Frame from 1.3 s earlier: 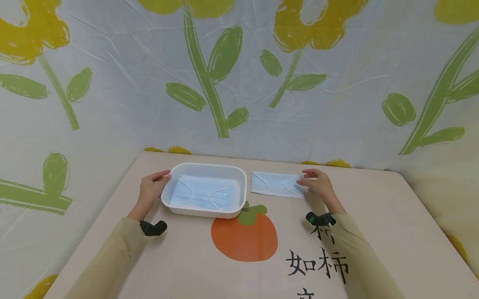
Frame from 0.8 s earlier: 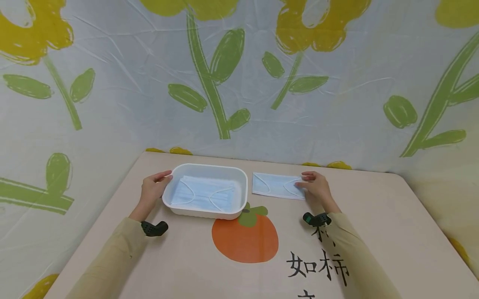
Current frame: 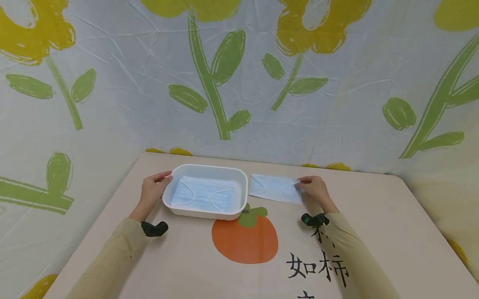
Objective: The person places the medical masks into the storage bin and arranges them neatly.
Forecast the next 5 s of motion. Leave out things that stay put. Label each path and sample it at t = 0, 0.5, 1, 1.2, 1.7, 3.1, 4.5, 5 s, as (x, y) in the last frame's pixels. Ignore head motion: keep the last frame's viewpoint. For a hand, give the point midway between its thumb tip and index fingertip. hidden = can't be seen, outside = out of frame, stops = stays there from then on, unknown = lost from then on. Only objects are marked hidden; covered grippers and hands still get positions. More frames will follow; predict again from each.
light blue medical mask: (276, 189) (277, 187) (280, 186) (282, 185) (287, 181) (270, 175) (217, 187) (206, 187)
right hand: (305, 183) (307, 178) (311, 177) (314, 177) (321, 173) (304, 168) (248, 175) (237, 176)

